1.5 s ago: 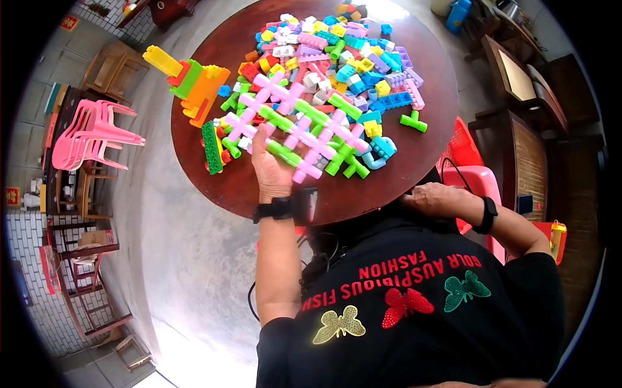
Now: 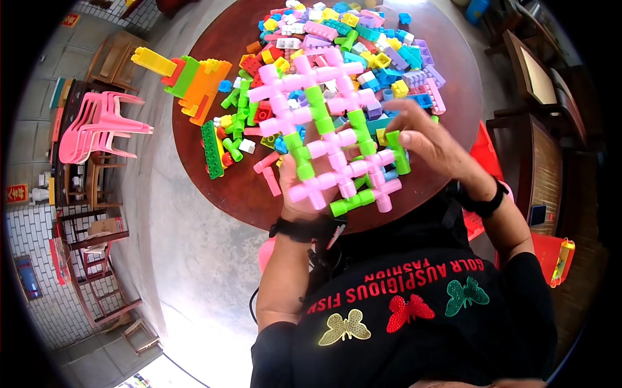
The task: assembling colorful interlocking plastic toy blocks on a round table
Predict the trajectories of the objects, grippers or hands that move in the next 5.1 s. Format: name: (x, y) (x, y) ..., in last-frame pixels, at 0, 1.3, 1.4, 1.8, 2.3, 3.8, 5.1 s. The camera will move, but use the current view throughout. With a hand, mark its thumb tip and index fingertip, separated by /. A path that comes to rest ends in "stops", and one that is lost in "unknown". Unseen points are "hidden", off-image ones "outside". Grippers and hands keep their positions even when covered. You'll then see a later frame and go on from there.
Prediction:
pink and green pipe lattice: (326, 134) (317, 142) (321, 144) (322, 142) (326, 147) (325, 142) (190, 153)
green T-shaped pipe connector: hidden (403, 121) (403, 124) (393, 134) (386, 149) (381, 143) (350, 72)
left hand: (272, 151)/(336, 116) (293, 141)/(336, 128) (316, 147)/(340, 134) (308, 157)/(351, 138) (310, 162)/(350, 138) (310, 143)/(351, 133) (190, 159)/(188, 130)
right hand: (401, 131)/(390, 113) (415, 113)/(397, 104) (414, 115)/(396, 106) (403, 129)/(386, 123) (394, 149)/(381, 142) (392, 141)/(377, 133) (335, 62)/(327, 50)

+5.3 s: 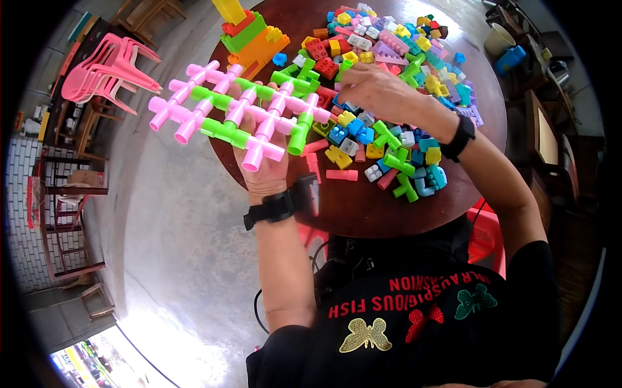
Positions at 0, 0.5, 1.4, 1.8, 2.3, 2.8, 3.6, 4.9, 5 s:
pink and green pipe lattice: (240, 110) (248, 108) (315, 105) (307, 103) (337, 107) (377, 127) (375, 129) (374, 135) (374, 135)
pink cross-shaped pipe connector: hidden hidden (396, 82) (396, 82) (414, 69) (452, 131) (453, 137) (446, 149) (446, 150)
left hand: (241, 112)/(240, 84) (249, 107)/(248, 74) (305, 103)/(326, 75) (289, 103)/(324, 79) (314, 111)/(348, 92) (371, 146)/(385, 110) (382, 142)/(397, 136) (372, 158)/(394, 143) (373, 157)/(395, 142)
right hand: (356, 97)/(344, 94) (356, 81)/(347, 74) (410, 63)/(408, 58) (409, 66)/(405, 56) (421, 82)/(411, 62) (461, 133)/(447, 118) (464, 141)/(449, 125) (457, 147)/(442, 143) (456, 147)/(442, 144)

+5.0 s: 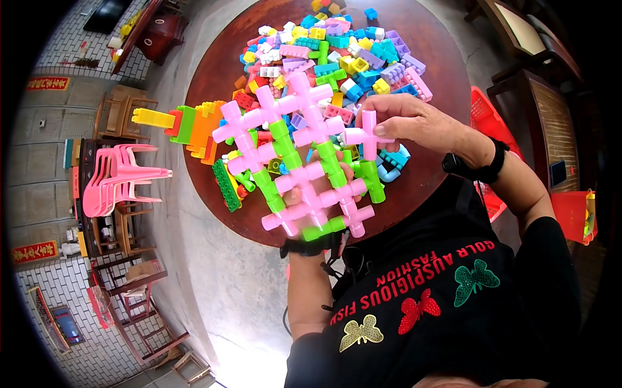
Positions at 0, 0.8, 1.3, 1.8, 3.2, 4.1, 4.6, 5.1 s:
pink and green pipe lattice: (295, 165) (293, 165) (306, 167) (304, 165) (314, 159) (311, 159) (271, 158) (275, 159)
pink cross-shaped pipe connector: (368, 136) (364, 136) (366, 146) (363, 144) (366, 133) (366, 133) (383, 79) (383, 85)
left hand: (292, 191)/(329, 152) (287, 191)/(329, 152) (292, 189)/(326, 151) (298, 180)/(335, 153) (294, 169)/(325, 135) (284, 169)/(333, 142) (247, 172)/(272, 133) (267, 173)/(293, 134)
right hand: (377, 127)/(365, 131) (372, 124)/(366, 129) (374, 140)/(367, 140) (371, 139)/(367, 143) (372, 127)/(372, 132) (370, 124)/(370, 134) (393, 77)/(393, 73) (394, 81)/(385, 70)

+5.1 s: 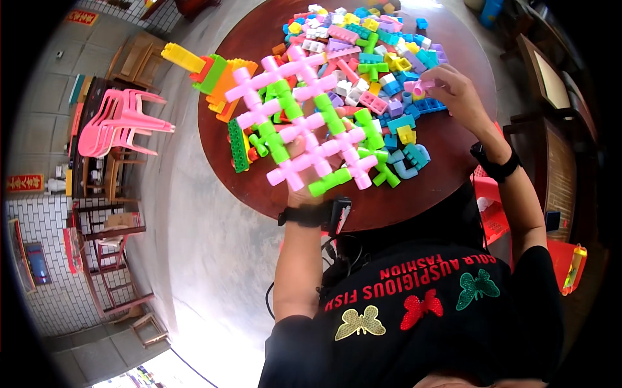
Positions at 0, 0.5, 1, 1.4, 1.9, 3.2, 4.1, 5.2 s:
pink and green pipe lattice: (301, 126) (345, 131) (374, 149) (414, 190) (408, 185) (385, 136) (343, 131) (377, 141)
pink cross-shaped pipe connector: (419, 87) (414, 83) (342, 52) hidden hidden hidden (369, 42) (369, 42)
pink cross-shaped pipe connector: hidden hidden hidden hidden hidden (343, 52) (410, 86) (410, 90)
left hand: (292, 137)/(324, 107) (321, 136)/(363, 126) (358, 185)/(395, 154) (399, 224)/(438, 181) (395, 213)/(431, 170) (378, 167)/(407, 145) (332, 137)/(363, 117) (356, 146)/(374, 114)
right hand: (429, 87)/(424, 75) (429, 86)/(429, 74) (360, 43)/(346, 37) (317, 75)/(304, 75) (346, 62)/(328, 56) (344, 43)/(339, 41) (427, 87)/(410, 67) (424, 96)/(414, 78)

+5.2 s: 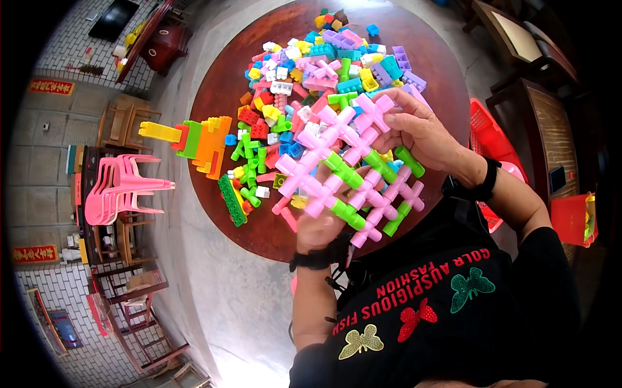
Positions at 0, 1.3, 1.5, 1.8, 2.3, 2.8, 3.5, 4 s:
pink and green pipe lattice: (352, 175) (353, 177) (352, 177) (352, 177) (357, 179) (355, 182) (365, 185) (371, 204)
pink cross-shaped pipe connector: (373, 113) (385, 113) (387, 114) (389, 114) (386, 117) (398, 125) (400, 132) (417, 152)
left hand: (330, 189)/(346, 146) (327, 183)/(347, 158) (335, 182)/(350, 158) (345, 188)/(352, 161) (350, 188)/(359, 161) (349, 201)/(355, 165) (346, 205)/(331, 167) (351, 220)/(338, 199)
right hand: (388, 114)/(374, 98) (385, 117)/(380, 113) (386, 116)/(383, 115) (389, 122)/(386, 117) (385, 123)/(382, 119) (395, 142)/(386, 127) (394, 153)/(390, 131) (408, 180)/(400, 157)

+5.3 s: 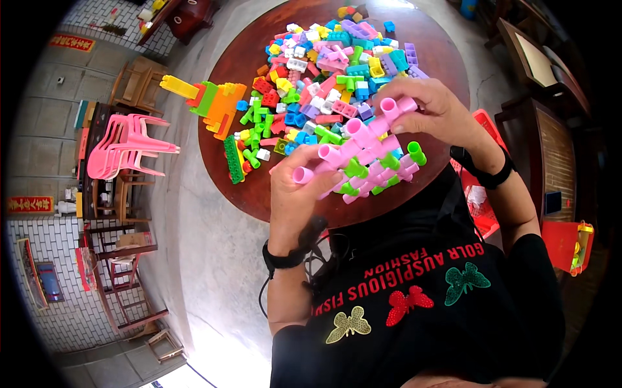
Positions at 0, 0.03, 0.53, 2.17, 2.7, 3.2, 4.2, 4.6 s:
pink and green pipe lattice: (363, 155) (363, 157) (358, 167) (365, 166) (365, 167) (366, 171) (363, 167) (347, 153)
pink cross-shaped pipe connector: (394, 112) (395, 112) (402, 117) (390, 123) (395, 123) (393, 127) (393, 124) (356, 98)
left hand: (336, 168)/(330, 148) (337, 169)/(331, 148) (329, 167)/(323, 142) (339, 149)/(336, 141) (333, 146)/(335, 142) (335, 143)/(343, 141) (295, 129)/(334, 127) (288, 132)/(307, 123)
right hand: (393, 123)/(384, 102) (393, 127)/(385, 105) (394, 135)/(391, 113) (384, 103)/(387, 121) (395, 89)/(391, 101) (382, 133)/(385, 126) (386, 98)/(388, 123) (390, 90)/(379, 104)

